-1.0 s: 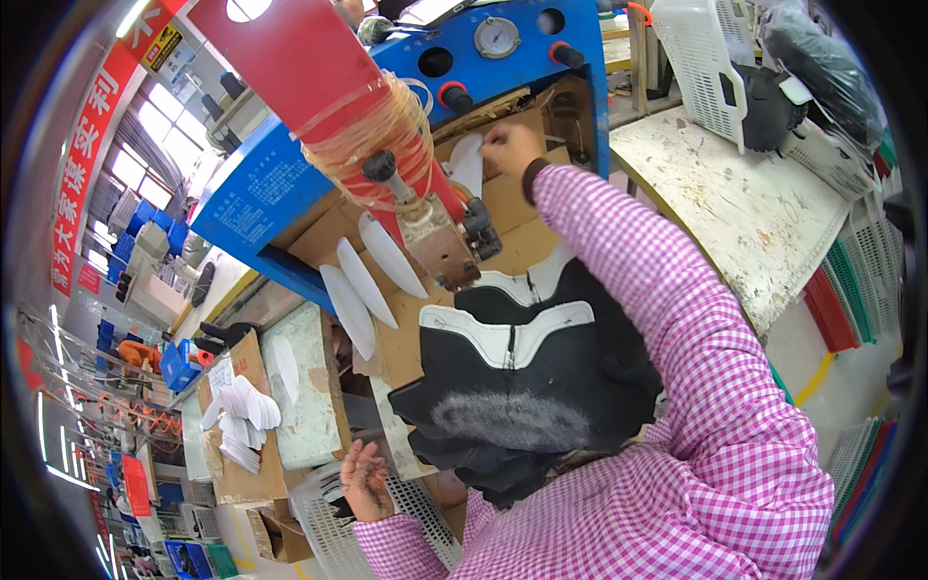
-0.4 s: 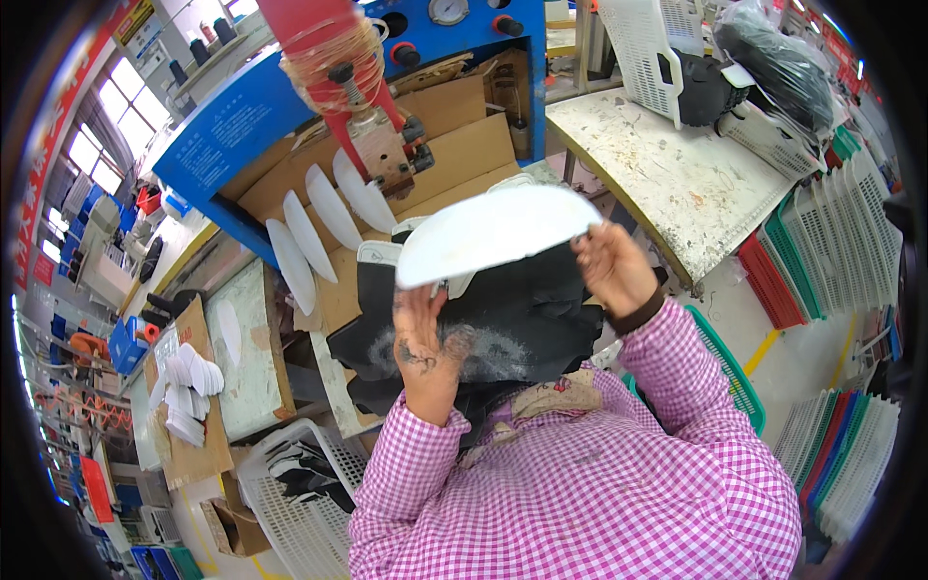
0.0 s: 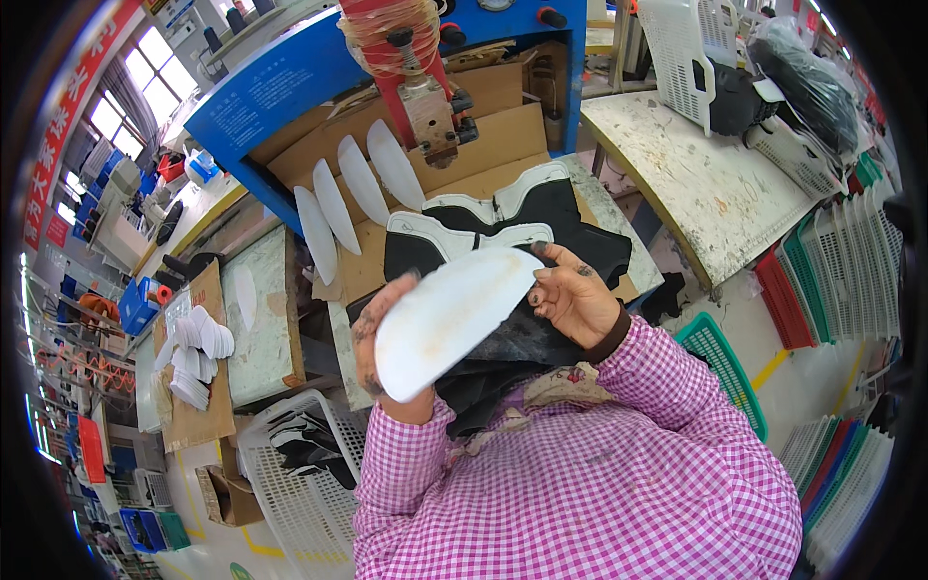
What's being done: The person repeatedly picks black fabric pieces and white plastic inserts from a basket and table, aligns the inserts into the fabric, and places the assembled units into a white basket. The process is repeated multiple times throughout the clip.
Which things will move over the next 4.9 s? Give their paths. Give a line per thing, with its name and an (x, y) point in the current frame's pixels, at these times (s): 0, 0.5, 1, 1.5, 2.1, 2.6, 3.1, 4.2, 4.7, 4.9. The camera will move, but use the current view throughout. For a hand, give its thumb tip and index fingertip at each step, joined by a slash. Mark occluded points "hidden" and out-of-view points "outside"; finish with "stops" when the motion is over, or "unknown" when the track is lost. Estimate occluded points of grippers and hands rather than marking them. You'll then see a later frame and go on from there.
white half-moon plastic insert: (451, 316) (409, 316) (460, 336) (471, 310) (525, 267) (514, 284) (509, 277) (462, 296) (452, 297) (453, 298)
black fabric shoe upper with white trim: (486, 283) (486, 283) (486, 283) (486, 283) (486, 283) (458, 298) (452, 277) (432, 261) (425, 261) (424, 261)
left hand: (374, 316)/(395, 283) (378, 340)/(340, 298) (452, 389)/(415, 305) (475, 353)/(463, 289) (444, 377)/(456, 365) (452, 368)/(460, 350) (444, 335)/(437, 318) (472, 333)/(427, 303) stops
right hand: (543, 268)/(539, 263) (525, 284)/(528, 282) (508, 297)/(510, 287) (503, 298)/(507, 291) (570, 263)/(568, 264) (560, 282)/(560, 282) (554, 283)/(553, 283) (515, 310)/(507, 298) (504, 315)/(492, 302) (503, 316)/(496, 302)

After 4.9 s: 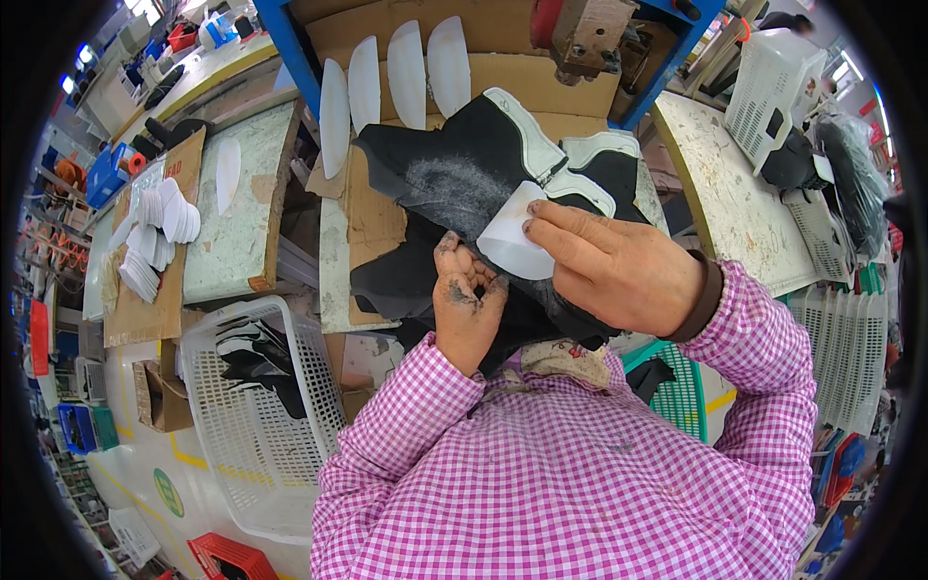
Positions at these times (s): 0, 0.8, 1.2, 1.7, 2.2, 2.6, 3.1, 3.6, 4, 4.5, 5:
white half-moon plastic insert: (516, 235) (513, 255) (508, 217) (492, 256) (491, 254) (477, 250) (477, 267) (468, 276) (459, 285) (552, 283) (566, 271)
black fabric shoe upper with white trim: (471, 181) (505, 186) (497, 176) (518, 192) (510, 221) (527, 211) (513, 226) (544, 285) (484, 247) (592, 254) (608, 228)
left hand: (500, 279)/(458, 233) (509, 260)/(504, 223) (508, 249)/(506, 230) (480, 242)/(477, 217) (473, 233)/(465, 226) (446, 233)/(449, 226) (447, 257)/(443, 245) (499, 311)/(505, 290) (428, 277)/(424, 258) (537, 329)/(538, 311) (489, 330)/(477, 296)
right hand: (570, 275)/(568, 257) (555, 283)/(527, 251) (526, 280)/(483, 236) (542, 270)/(526, 251) (578, 344)/(575, 313) (600, 317)/(598, 315) (588, 322)/(562, 308) (554, 333)/(522, 300) (570, 346)/(572, 302) (588, 286)/(584, 254) (594, 264)/(600, 242)

